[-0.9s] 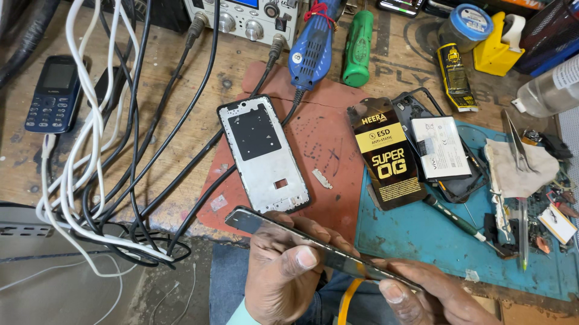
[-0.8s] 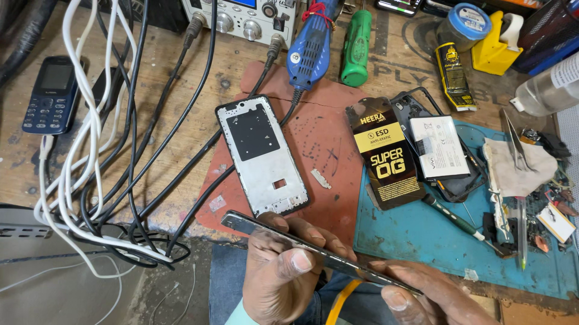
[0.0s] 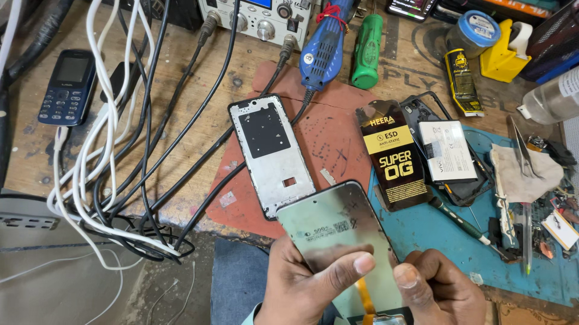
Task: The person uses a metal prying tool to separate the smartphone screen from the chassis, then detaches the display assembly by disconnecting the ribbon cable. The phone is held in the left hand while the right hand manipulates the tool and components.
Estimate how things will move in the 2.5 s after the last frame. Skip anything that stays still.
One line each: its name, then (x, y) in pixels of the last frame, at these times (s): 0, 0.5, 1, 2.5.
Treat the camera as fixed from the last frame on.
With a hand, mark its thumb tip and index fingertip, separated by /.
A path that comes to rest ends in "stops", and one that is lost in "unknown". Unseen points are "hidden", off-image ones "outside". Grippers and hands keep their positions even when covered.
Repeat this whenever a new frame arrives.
smartphone display assembly with orange ribbon cable: (344, 255) (331, 219) (352, 229) (365, 319)
left hand: (358, 262)/(358, 248) (328, 206)/(324, 194) (328, 229)/(326, 211) (362, 319)/(363, 296)
right hand: (409, 268)/(413, 283) (390, 295)/(388, 259) (429, 269)/(431, 245) (454, 316)/(398, 304)

